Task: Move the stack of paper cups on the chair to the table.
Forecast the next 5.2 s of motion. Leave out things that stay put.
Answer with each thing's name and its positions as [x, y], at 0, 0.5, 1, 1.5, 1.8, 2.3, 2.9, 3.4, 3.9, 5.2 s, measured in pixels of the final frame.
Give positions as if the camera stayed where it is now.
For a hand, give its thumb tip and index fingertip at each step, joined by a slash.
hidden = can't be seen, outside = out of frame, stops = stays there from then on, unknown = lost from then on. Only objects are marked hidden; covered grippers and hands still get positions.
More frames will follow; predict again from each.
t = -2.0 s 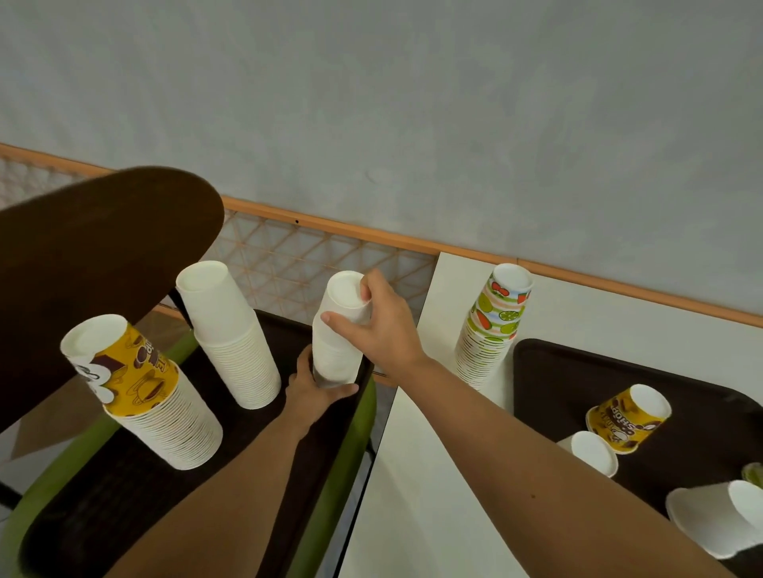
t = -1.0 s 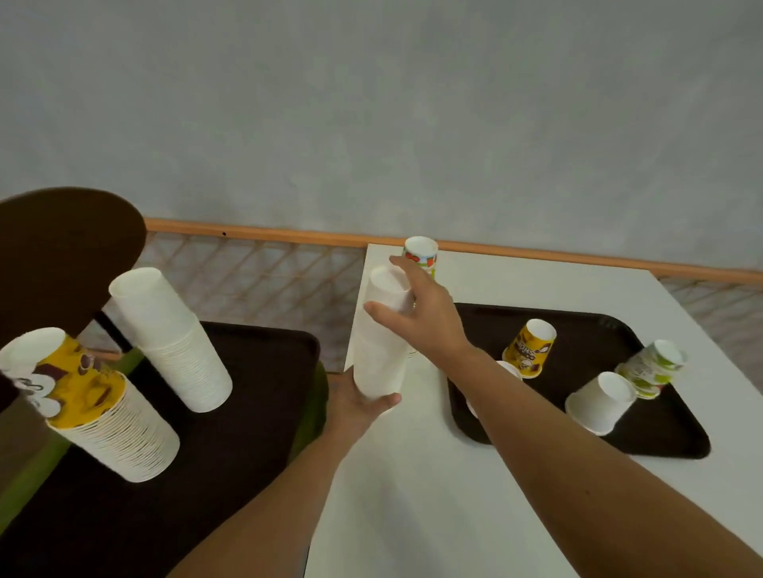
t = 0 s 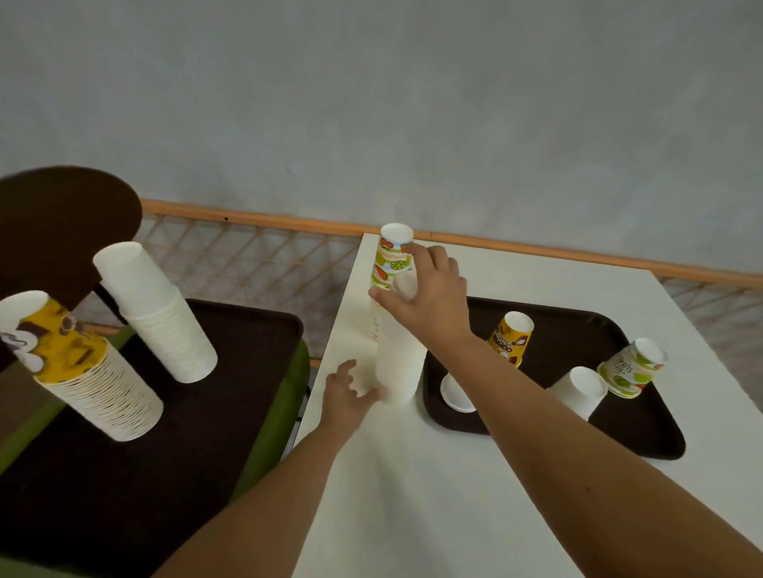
main stack of yellow paper cups: [83, 371] [83, 371] [76, 370] [73, 367] [70, 365] [103, 366] [268, 373] [407, 413] [445, 409] [450, 410]
left hand: [385, 389]/[357, 361] [247, 416]/[235, 403] [121, 438]/[88, 440] [142, 422]/[88, 396] [142, 410]/[97, 390] [160, 425]/[116, 394] [306, 443]/[267, 395] [423, 480]/[377, 429] [454, 473]/[409, 427] [201, 407]/[191, 384]
right hand: [373, 285]/[407, 242] [228, 326]/[244, 281] [76, 384]/[112, 326] outside/[72, 291] outside/[19, 295] [45, 349]/[79, 296] [217, 344]/[266, 295] [382, 393]/[417, 341] [427, 395]/[448, 333] [154, 315]/[171, 266]

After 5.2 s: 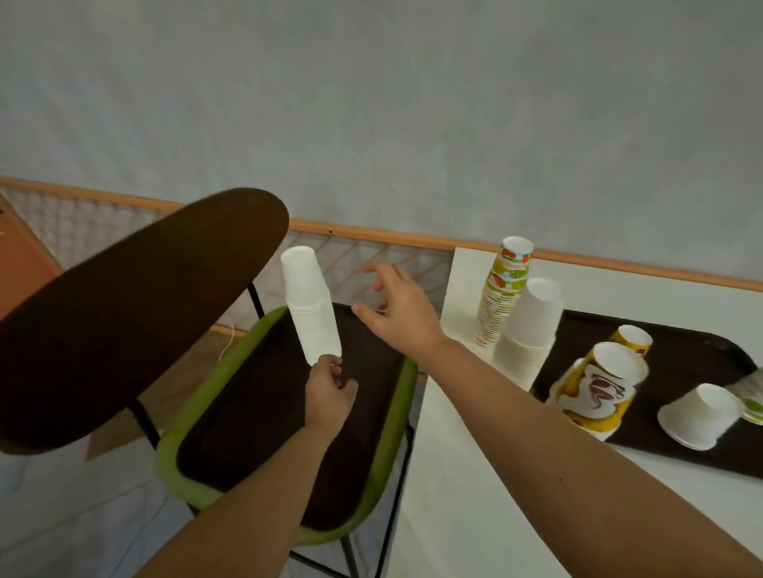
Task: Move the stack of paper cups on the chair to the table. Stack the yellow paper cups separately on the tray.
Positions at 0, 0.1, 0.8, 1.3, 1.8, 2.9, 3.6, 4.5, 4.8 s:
main stack of yellow paper cups: [590, 403] [590, 403] [590, 403] [590, 403] [590, 403] [590, 403] [590, 403] [576, 410] [572, 404]
stack of wide white paper cups: [311, 306] [311, 306] [309, 303] [330, 302] [371, 294] [486, 391] [479, 387] stops
left hand: [351, 385]/[342, 365] [335, 376]/[324, 357] [331, 359]/[297, 331] [347, 352]/[311, 330] [390, 348]/[355, 322] [505, 452]/[455, 406] [476, 477]/[458, 455] [587, 477]/[529, 412] [583, 466]/[523, 413]
right hand: [353, 301]/[361, 265] [330, 289]/[341, 248] [283, 279]/[299, 256] [310, 277]/[332, 259] [354, 262]/[366, 229] [486, 370]/[489, 320] [531, 341]/[549, 272] [569, 416]/[600, 353] [569, 407]/[594, 362]

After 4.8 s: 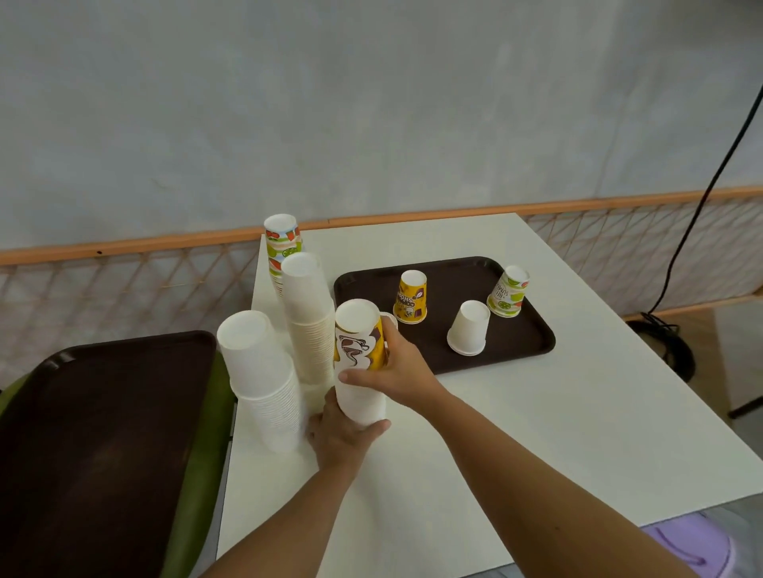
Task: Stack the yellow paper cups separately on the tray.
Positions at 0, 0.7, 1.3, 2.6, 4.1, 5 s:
main stack of yellow paper cups: [360, 364] [389, 339] [464, 323] [402, 326] [363, 303] [407, 286]
small bunch of yellow paper cups: hidden hidden hidden [420, 213] [423, 256] [466, 272]
left hand: [389, 412]/[335, 385] [414, 413]/[372, 367] [494, 388]/[446, 349] [431, 361]/[387, 324] [407, 343]/[353, 320] [437, 333]/[383, 308]
right hand: [339, 373]/[358, 320] [371, 337]/[390, 296] [456, 325]/[458, 261] [401, 213]/[413, 180] [409, 263]/[424, 235] [399, 249]/[381, 220]

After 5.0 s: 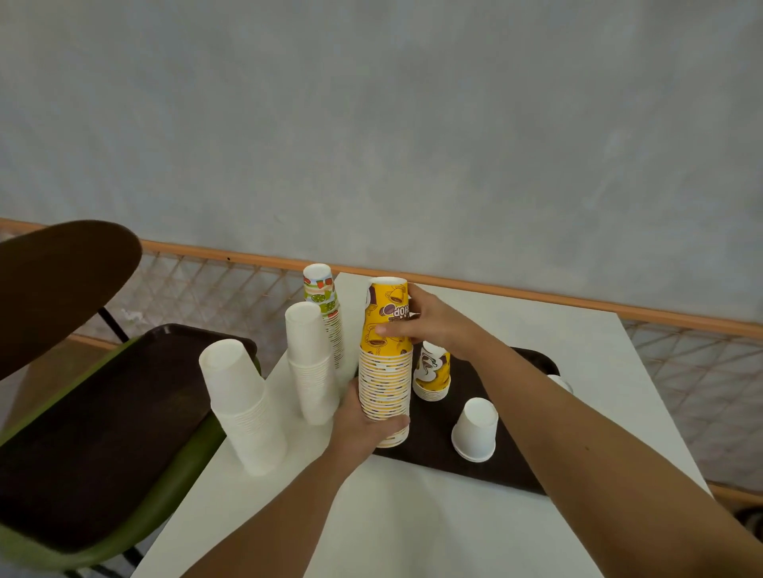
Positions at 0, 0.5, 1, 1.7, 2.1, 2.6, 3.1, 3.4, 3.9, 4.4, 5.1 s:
main stack of yellow paper cups: [386, 361] [378, 395] [363, 392] [331, 393] [342, 384] [358, 375] [377, 371] [386, 372] [388, 400] [390, 378] [388, 371]
small bunch of yellow paper cups: hidden [386, 306] [380, 286] [383, 345] [418, 317] [432, 364] [432, 364] [432, 364] [432, 364] [432, 364] hidden
small bunch of yellow paper cups: hidden hidden hidden hidden hidden hidden hidden hidden [400, 311] [450, 271] [443, 353]
left hand: [411, 420]/[373, 374] [401, 429]/[366, 381] [385, 436]/[352, 391] [356, 443]/[321, 402] [366, 434]/[332, 393] [381, 423]/[347, 381] [400, 421]/[368, 377] [408, 422]/[374, 378] [410, 427]/[378, 384] [414, 421]/[380, 380] [411, 411]/[375, 370]
right hand: [373, 325]/[378, 292] [373, 307]/[386, 273] [371, 279]/[388, 260] [367, 347]/[392, 325] [402, 322]/[430, 294] [424, 335]/[448, 309] [378, 319]/[377, 306] [375, 334]/[378, 316] [390, 298]/[394, 287] [444, 254]/[451, 254] [427, 318]/[451, 298]

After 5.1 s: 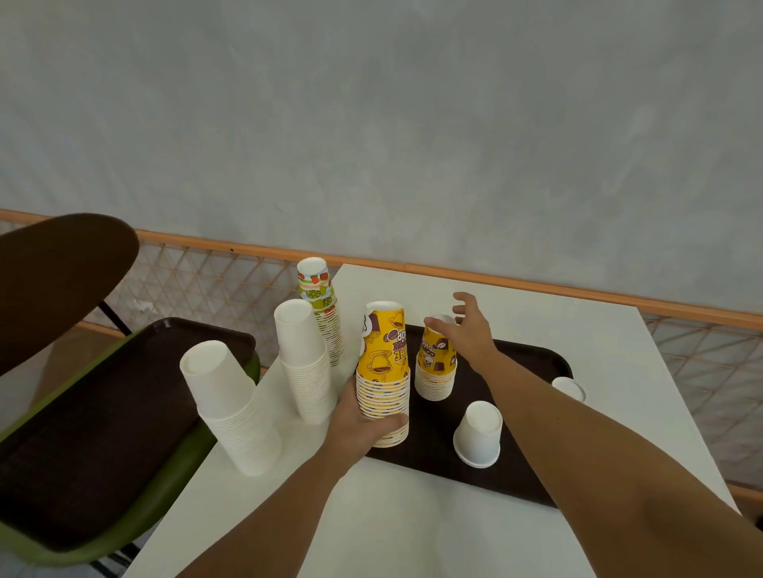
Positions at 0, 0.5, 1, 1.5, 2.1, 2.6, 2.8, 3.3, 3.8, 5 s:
main stack of yellow paper cups: [384, 373] [399, 369] [409, 375] [401, 378] [385, 368] [400, 356] [408, 352] [416, 379] [403, 361] [397, 341]
small bunch of yellow paper cups: hidden hidden hidden [446, 273] [440, 332] [444, 350] [444, 350] [444, 350] [444, 350] hidden
small bunch of yellow paper cups: hidden hidden hidden hidden hidden hidden hidden [419, 311] [446, 248] [441, 343]
left hand: [407, 417]/[371, 371] [422, 415]/[385, 368] [432, 418]/[399, 369] [425, 417]/[388, 373] [409, 407]/[377, 364] [425, 393]/[392, 350] [434, 389]/[401, 343] [441, 393]/[410, 348] [429, 393]/[399, 354] [421, 371]/[392, 341]
right hand: [427, 316]/[453, 294] [418, 295]/[411, 289] [403, 329]/[401, 312] [440, 263]/[445, 255] [427, 315]/[454, 287] [410, 297]/[414, 277] [400, 332]/[400, 309] [410, 313]/[413, 289] [435, 251]/[449, 238] [414, 280]/[424, 262]

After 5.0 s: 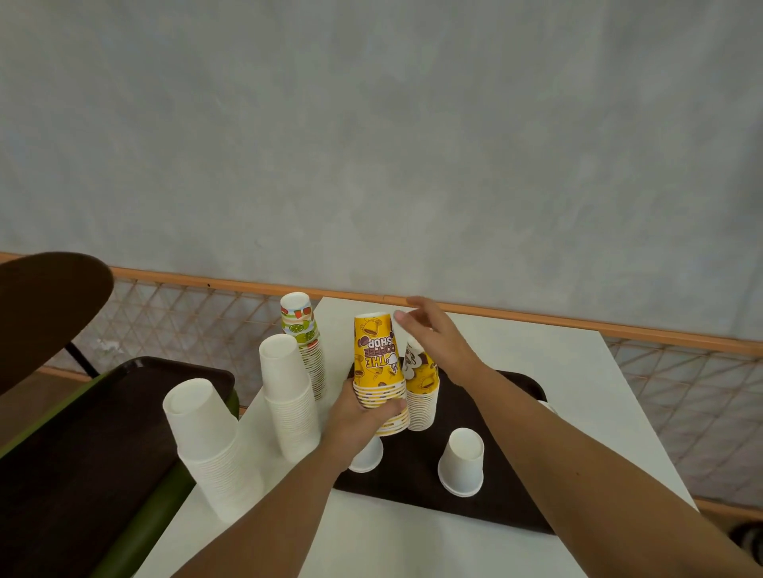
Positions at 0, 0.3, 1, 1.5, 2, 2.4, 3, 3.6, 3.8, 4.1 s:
main stack of yellow paper cups: [380, 372] [388, 373] [389, 401] [375, 379] [369, 374] [381, 369] [392, 398] [379, 374] [379, 362] [380, 351]
small bunch of yellow paper cups: hidden hidden [391, 327] [429, 287] [422, 362] stops
small bunch of yellow paper cups: hidden hidden hidden hidden hidden hidden [398, 340] [433, 287] [431, 299] [432, 313]
left hand: [405, 400]/[376, 372] [413, 400]/[386, 372] [413, 407]/[381, 378] [397, 401]/[365, 376] [393, 395]/[363, 373] [407, 385]/[377, 366] [415, 410]/[386, 374] [401, 398]/[376, 373] [401, 384]/[376, 361] [401, 371]/[375, 352]
right hand: [395, 313]/[404, 296] [370, 362]/[379, 335] [378, 327]/[387, 304] [413, 292]/[436, 273] [409, 325]/[437, 295] [367, 350]/[388, 313] [388, 334]/[401, 314] [421, 285]/[448, 265] [417, 304]/[444, 276] [417, 318]/[442, 290]

